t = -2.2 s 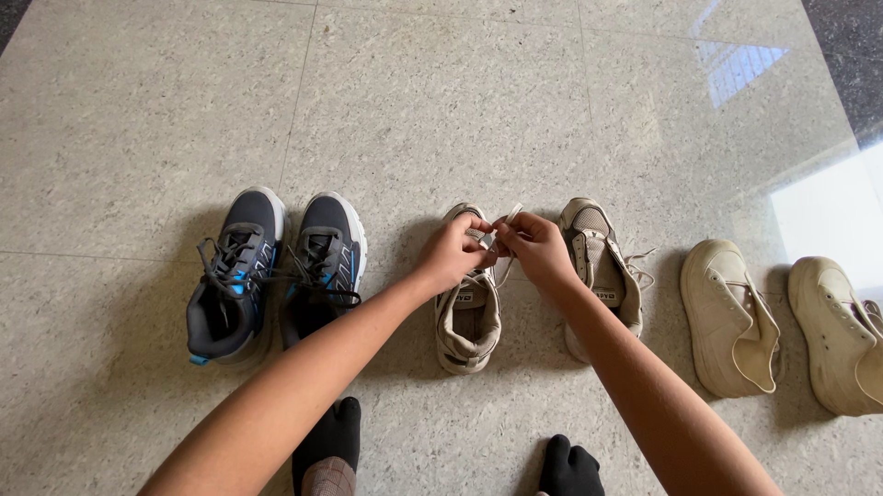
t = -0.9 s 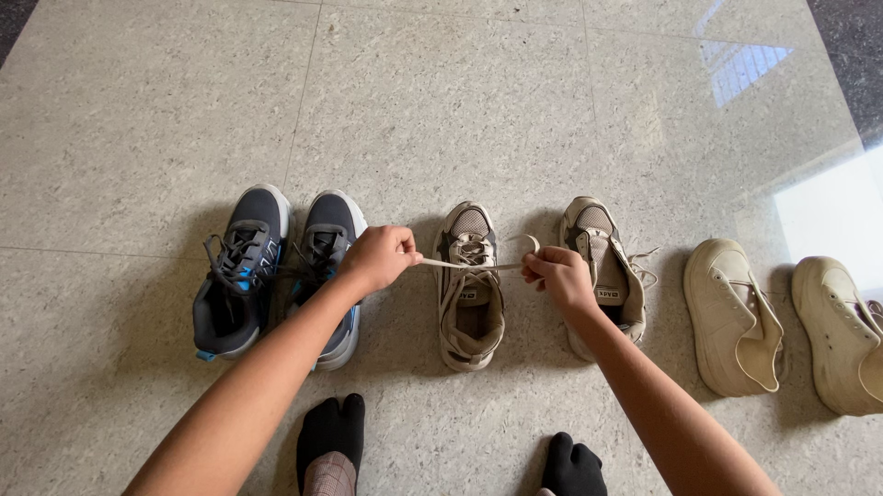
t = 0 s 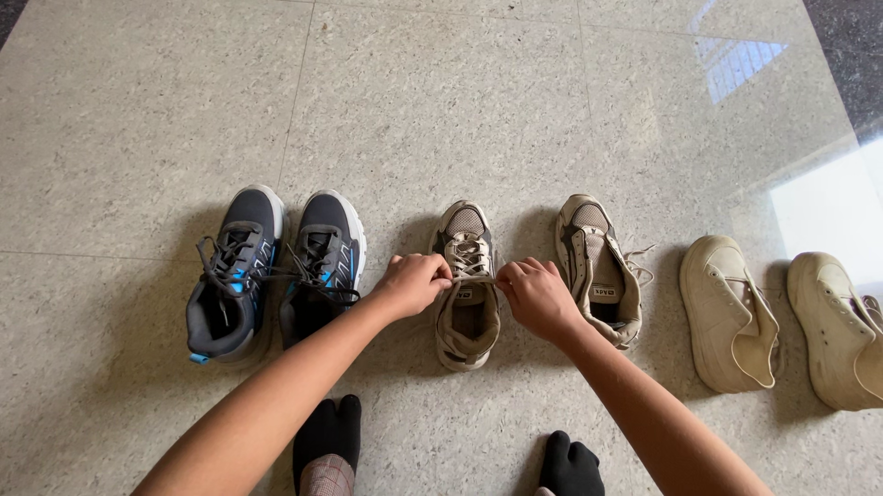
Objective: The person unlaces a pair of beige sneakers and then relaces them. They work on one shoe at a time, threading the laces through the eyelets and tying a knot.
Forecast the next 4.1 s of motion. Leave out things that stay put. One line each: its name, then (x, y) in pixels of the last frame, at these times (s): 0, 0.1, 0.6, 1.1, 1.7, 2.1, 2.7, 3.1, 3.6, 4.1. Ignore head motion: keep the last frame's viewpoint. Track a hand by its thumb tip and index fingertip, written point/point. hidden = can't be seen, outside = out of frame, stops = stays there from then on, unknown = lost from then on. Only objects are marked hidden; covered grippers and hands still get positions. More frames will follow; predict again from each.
beige shoelace: (469, 273) (468, 273) (468, 276) (470, 259) (469, 259) (471, 252) (467, 259) (470, 260) (468, 265) (460, 271)
left hand: (450, 281)/(446, 280) (446, 281)/(441, 283) (438, 282)/(435, 283) (463, 267)/(461, 266) (481, 261)/(484, 255) (466, 256)/(460, 256) (472, 270)/(462, 246) (467, 278)/(466, 267) (463, 265)/(462, 270) (439, 263)/(438, 272)
right hand: (499, 282)/(503, 281) (503, 280)/(507, 280) (509, 290)/(516, 290) (501, 254)/(484, 251) (463, 275)/(460, 266) (475, 256)/(467, 267) (477, 264)/(471, 260) (476, 276)/(475, 268) (481, 274)/(481, 267) (500, 276)/(498, 281)

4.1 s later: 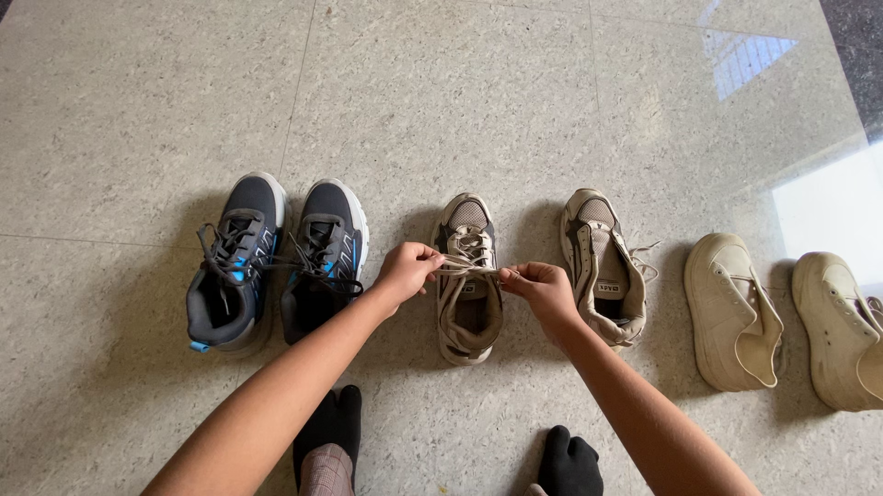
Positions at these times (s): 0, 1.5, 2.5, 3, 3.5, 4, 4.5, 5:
beige mesh sneaker: (468, 281) (464, 280) (433, 265) stops
beige mesh sneaker: (603, 269) (603, 269) (603, 269) (603, 269) (603, 269) (603, 269) (585, 277) (582, 273)
beige shoelace: (470, 266) (440, 247) stops
left hand: (442, 258)/(440, 267) (458, 303)/(435, 270) (420, 283)/(404, 259) (437, 278)/(407, 242) (541, 285)/(521, 239) (572, 291)/(560, 233) (554, 295)/(559, 250) (549, 296)/(557, 247)
right hand: (503, 272)/(501, 277) (490, 309)/(489, 284) (455, 293)/(458, 266) (463, 292)/(478, 264) (578, 276)/(594, 244) (607, 293)/(625, 260) (604, 300)/(606, 265) (600, 300)/(601, 273)

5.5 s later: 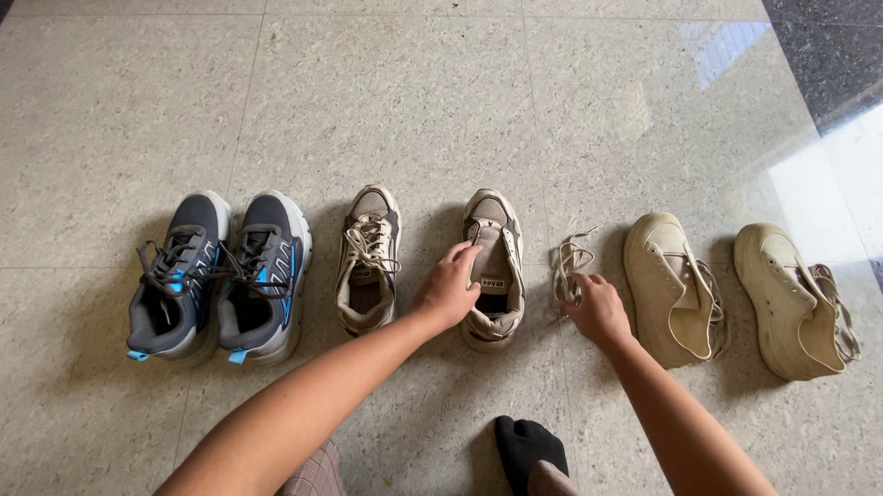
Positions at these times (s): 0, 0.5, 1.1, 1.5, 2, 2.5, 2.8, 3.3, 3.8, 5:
beige shoelace: (570, 267) (570, 266) (568, 241) (576, 200) (586, 174) (571, 166) (567, 162) (556, 185) (524, 191) (531, 196)
left hand: (475, 284)/(477, 245) (510, 269)/(529, 257) (540, 221)/(528, 227) (480, 195)/(470, 213) (428, 178)/(425, 204) (331, 170)/(339, 172) (370, 159)/(380, 160) (433, 180)/(445, 168) (459, 213)/(465, 202) (464, 226)/(463, 222)
right hand: (562, 302)/(574, 277) (575, 269)/(575, 266) (608, 229)/(597, 243) (674, 202)/(658, 217) (724, 168)/(710, 175) (714, 144)/(712, 142) (685, 125)/(677, 109) (579, 172)/(584, 155) (528, 210)/(528, 196) (484, 243)/(481, 238)

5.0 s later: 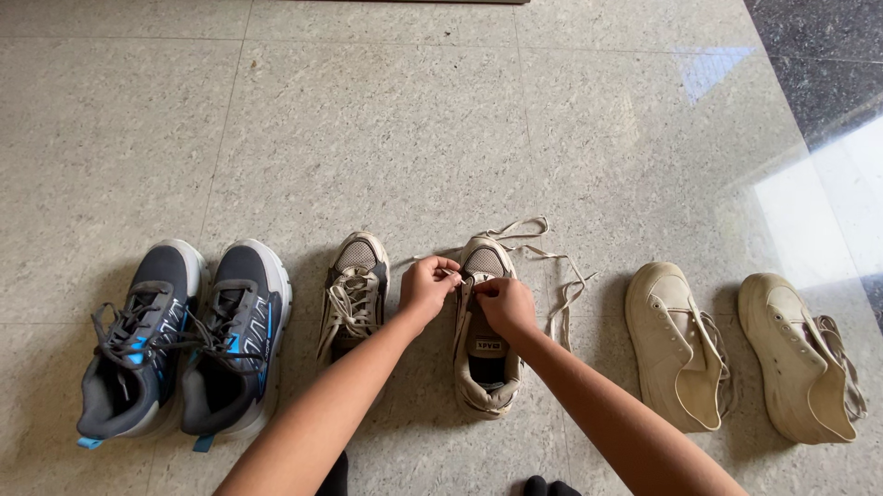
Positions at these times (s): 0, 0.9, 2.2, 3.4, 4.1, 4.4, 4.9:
left hand: (458, 276)/(457, 270) (463, 280)/(450, 268) (465, 296)/(460, 278) (465, 287)/(459, 288) (464, 289)/(458, 294) (474, 288)/(464, 294) (455, 255)/(445, 253)
right hand: (480, 295)/(477, 288) (478, 292)/(477, 286) (480, 289)/(475, 285) (478, 294)/(471, 283) (484, 304)/(484, 305) (494, 315)/(490, 310) (576, 284)/(596, 294)

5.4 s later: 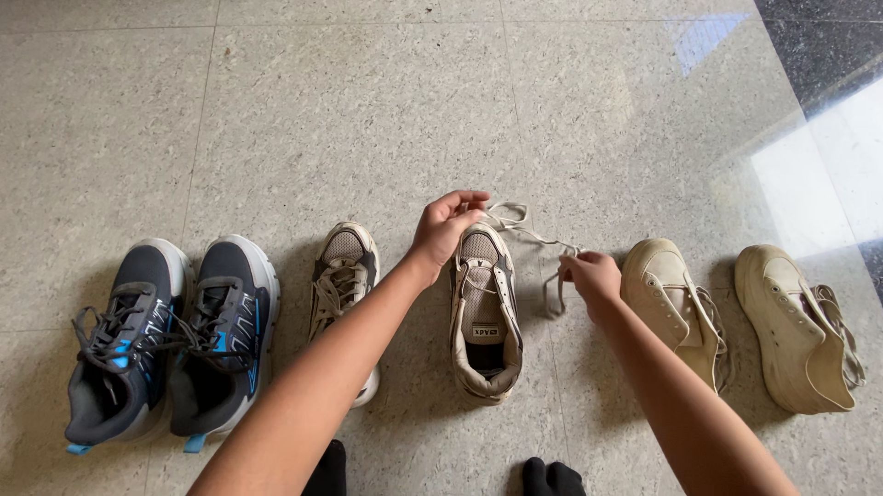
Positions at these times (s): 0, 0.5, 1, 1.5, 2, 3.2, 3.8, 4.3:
beige shoelace: (531, 236) (543, 228) (529, 228) (527, 232) (515, 231) stops
left hand: (478, 212)/(489, 201) (541, 176)/(563, 155) (500, 237)/(508, 207) (487, 222)/(481, 234) (496, 262)/(488, 254) (480, 276)/(489, 275) (488, 278)/(488, 273) (480, 276)/(484, 277)
right hand: (562, 259)/(565, 265) (574, 192)/(569, 213) (543, 227)/(545, 235) (569, 207)/(583, 223) (518, 251)/(518, 252) (507, 260)/(505, 261) stops

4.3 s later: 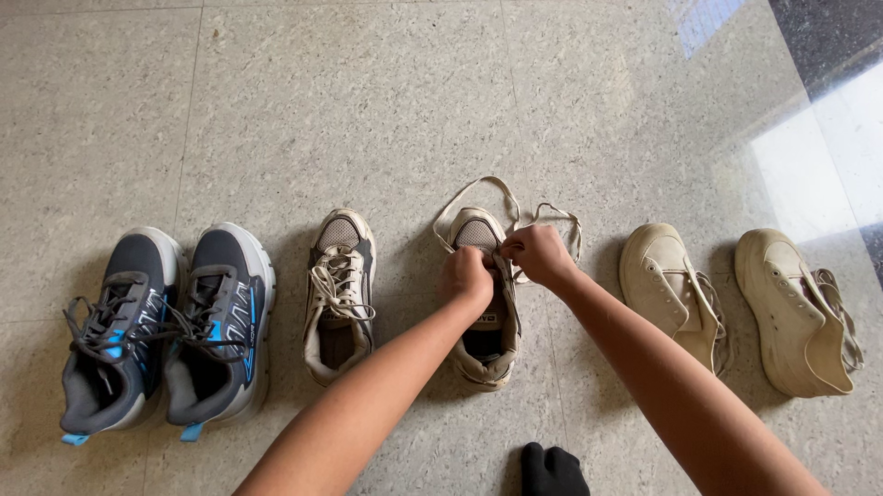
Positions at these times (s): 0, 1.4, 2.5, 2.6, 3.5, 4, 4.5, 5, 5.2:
left hand: (480, 266)/(484, 267) (490, 270)/(490, 259) (482, 271)/(489, 265) (485, 268)/(490, 265) (480, 267)/(480, 276) (467, 298)/(478, 293) (473, 306)/(468, 296) (461, 289)/(446, 298) (452, 278)/(452, 291)
right hand: (506, 250)/(504, 248) (503, 253)/(500, 249) (505, 264)/(510, 264) (506, 261)/(508, 260) (503, 267)/(506, 269) (495, 267)/(505, 267) (492, 266)/(503, 259) (480, 285)/(486, 291) (479, 286)/(481, 289)

